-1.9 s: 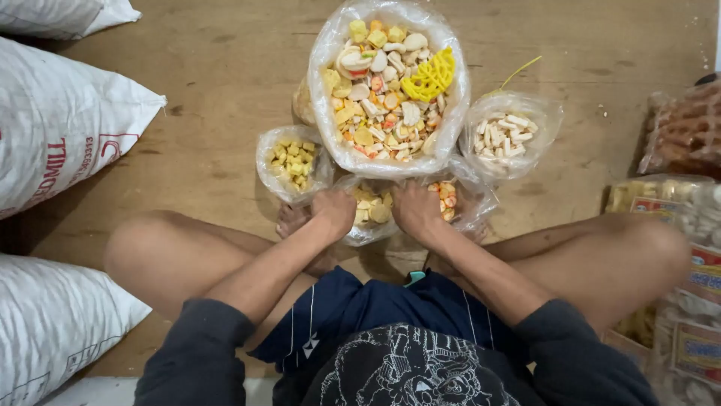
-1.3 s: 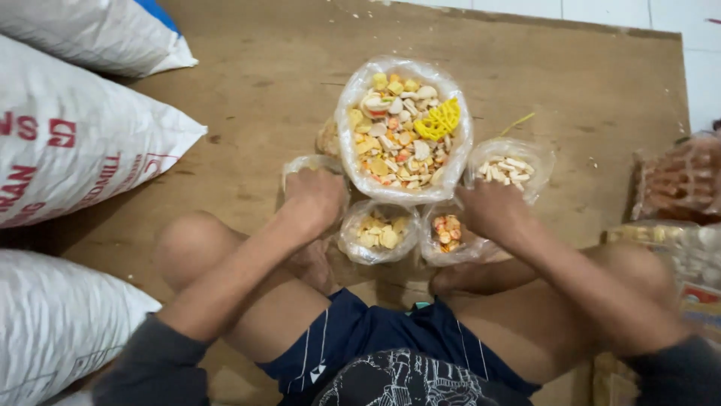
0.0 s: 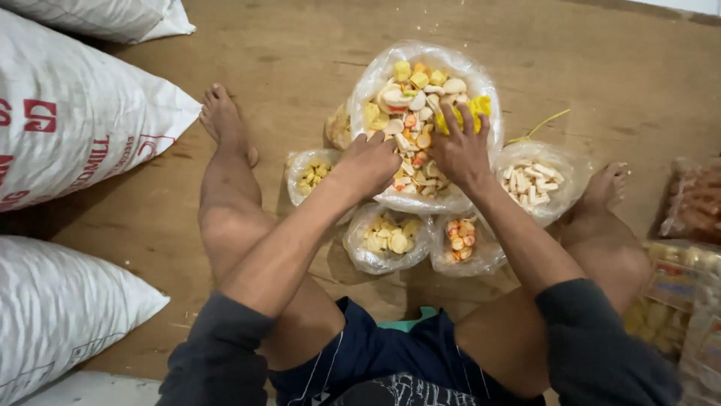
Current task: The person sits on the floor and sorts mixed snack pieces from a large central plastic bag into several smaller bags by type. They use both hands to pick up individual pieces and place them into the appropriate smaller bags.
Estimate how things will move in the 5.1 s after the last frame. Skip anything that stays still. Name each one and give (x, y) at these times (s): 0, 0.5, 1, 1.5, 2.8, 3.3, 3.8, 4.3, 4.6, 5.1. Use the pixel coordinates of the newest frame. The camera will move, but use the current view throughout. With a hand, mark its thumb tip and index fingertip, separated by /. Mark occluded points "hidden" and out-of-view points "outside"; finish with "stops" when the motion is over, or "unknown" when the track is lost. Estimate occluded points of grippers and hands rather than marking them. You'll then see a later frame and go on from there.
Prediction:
left hand: (391, 181)/(391, 166) (384, 167)/(379, 155) (423, 172)/(423, 144) (351, 182)/(348, 169) (352, 194)/(348, 183) (372, 164)/(372, 143) (329, 177)/(327, 176) (349, 176)/(345, 164) (396, 169)/(396, 137) (348, 184)/(347, 177)
right hand: (432, 149)/(436, 137) (419, 159)/(418, 154) (420, 155)/(433, 126) (418, 141)/(423, 127) (371, 141)/(376, 124) (385, 149)/(389, 149) (430, 106)/(432, 78) (439, 105)/(434, 93) (407, 145)/(404, 124) (418, 131)/(420, 106)

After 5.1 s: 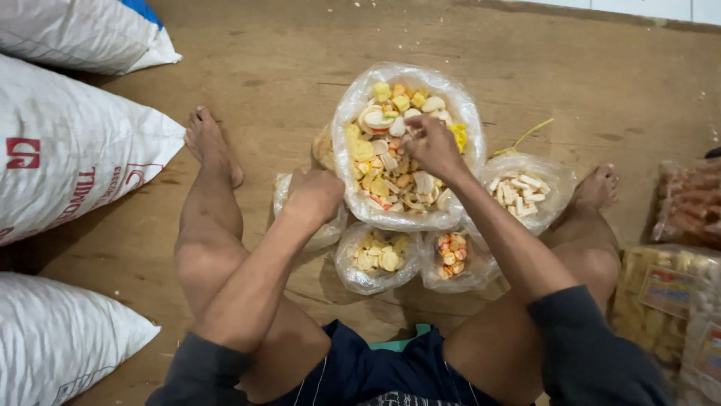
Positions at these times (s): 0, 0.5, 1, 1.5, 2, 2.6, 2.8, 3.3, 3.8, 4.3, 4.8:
left hand: (334, 204)/(334, 197) (326, 207)/(329, 196) (372, 183)/(374, 162) (381, 187)/(380, 160) (331, 219)/(329, 198) (369, 197)/(373, 182) (383, 199)/(389, 183) (395, 213)/(396, 199) (336, 220)/(331, 207) (364, 209)/(363, 194) (365, 202)/(366, 189)
right hand: (402, 148)/(402, 124) (401, 123)/(399, 106) (407, 127)/(405, 105) (407, 161)/(400, 137) (439, 184)/(442, 181) (439, 188)/(436, 179) (420, 197)/(427, 181) (398, 208)/(402, 182) (398, 195)/(399, 170) (389, 206)/(389, 174) (417, 200)/(408, 189)

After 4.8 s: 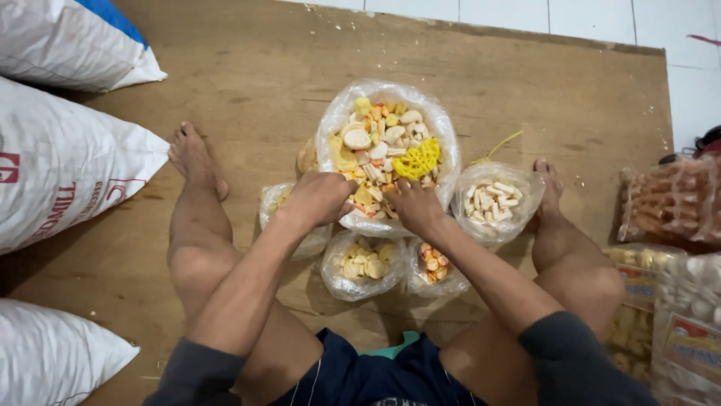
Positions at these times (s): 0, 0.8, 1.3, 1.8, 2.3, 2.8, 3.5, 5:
yellow cube snack: (362, 106) (362, 106) (362, 106) (360, 101) (370, 134) (383, 175) hidden hidden
left hand: (350, 209)/(350, 197) (355, 207)/(357, 194) (352, 208)/(354, 191) (356, 204)/(354, 188) (363, 184)/(363, 154) (381, 190)/(381, 169) (304, 216)/(299, 214) (366, 207)/(361, 204)
right hand: (400, 208)/(391, 197) (400, 212)/(396, 213) (398, 173)/(391, 157) (357, 125)/(352, 113) (368, 144)/(376, 138) (389, 188)/(389, 171) (403, 195)/(404, 182) (374, 210)/(369, 187)

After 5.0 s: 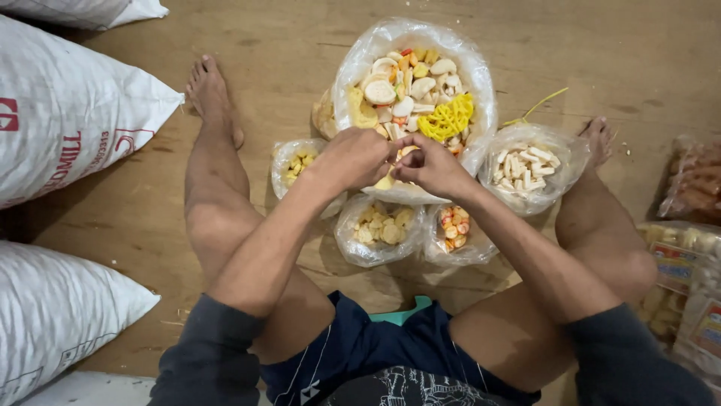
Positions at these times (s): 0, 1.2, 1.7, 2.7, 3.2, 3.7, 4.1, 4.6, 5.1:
flat yellow chip: (363, 113) (363, 113) (376, 145) (405, 215) (387, 230) stops
flat pale yellow chip: hidden hidden hidden hidden hidden (360, 123) (396, 173) hidden hidden
left hand: (388, 170)/(382, 166) (353, 152)/(349, 150) (364, 143)/(360, 137) (357, 146)/(358, 134) (362, 139)/(357, 133) (368, 133)/(365, 129) (383, 166)/(393, 167) (369, 150)/(371, 152) (370, 144)/(373, 151)
right hand: (397, 174)/(393, 148) (372, 131)/(366, 111) (384, 147)/(388, 142) (404, 228)/(400, 212) (409, 221)/(403, 204) (405, 190)/(398, 155) (400, 185)/(401, 176) (406, 216)/(399, 198) (411, 218)/(402, 200)

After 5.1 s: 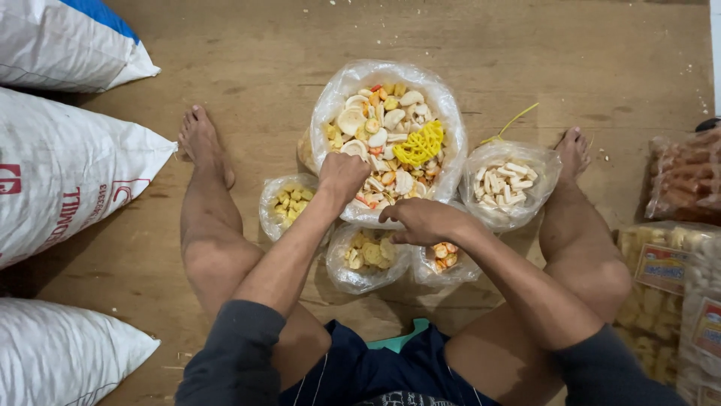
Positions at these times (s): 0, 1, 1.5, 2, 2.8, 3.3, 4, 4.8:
left hand: (353, 174)/(356, 180) (335, 136)/(334, 134) (358, 144)/(352, 145) (367, 152)/(363, 152) (336, 156)/(333, 143) (329, 140)/(331, 126) (334, 140)/(333, 132) (336, 201)/(327, 196)
right hand: (395, 242)/(385, 225) (395, 256)/(392, 240) (394, 245)/(391, 229) (400, 189)/(404, 155) (399, 253)/(385, 233) (400, 249)/(384, 229) (414, 233)/(412, 219) (358, 206)/(357, 196)

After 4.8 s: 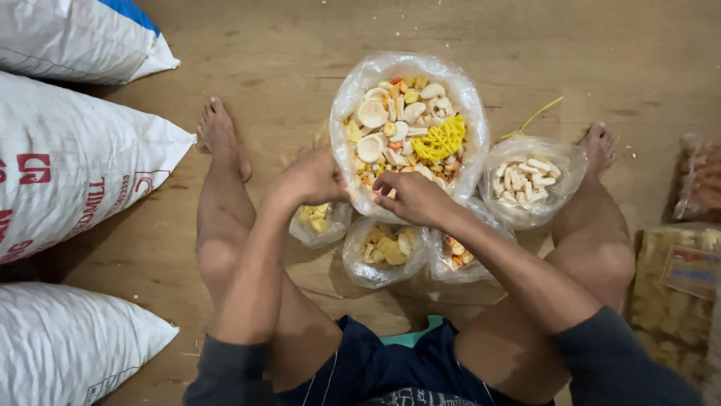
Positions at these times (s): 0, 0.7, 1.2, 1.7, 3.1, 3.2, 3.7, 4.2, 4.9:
small round white cracker: (399, 131) (399, 131) (399, 131) (399, 131) (399, 131) (399, 131) (394, 141) (397, 158) (494, 181)
left hand: (355, 196)/(346, 191) (358, 136)/(359, 140) (353, 135)/(353, 138) (354, 132)/(357, 137) (362, 183)/(359, 183) (372, 186)/(371, 187) (370, 187)/(366, 188) (372, 186)/(379, 156) (450, 186)/(455, 169)
right hand: (377, 202)/(376, 191) (403, 190)/(402, 181) (413, 199)/(414, 190) (418, 192)/(419, 184) (408, 158)/(405, 120) (407, 156)/(405, 118) (392, 155)/(393, 134) (397, 176)/(405, 151) (485, 199)/(498, 170)

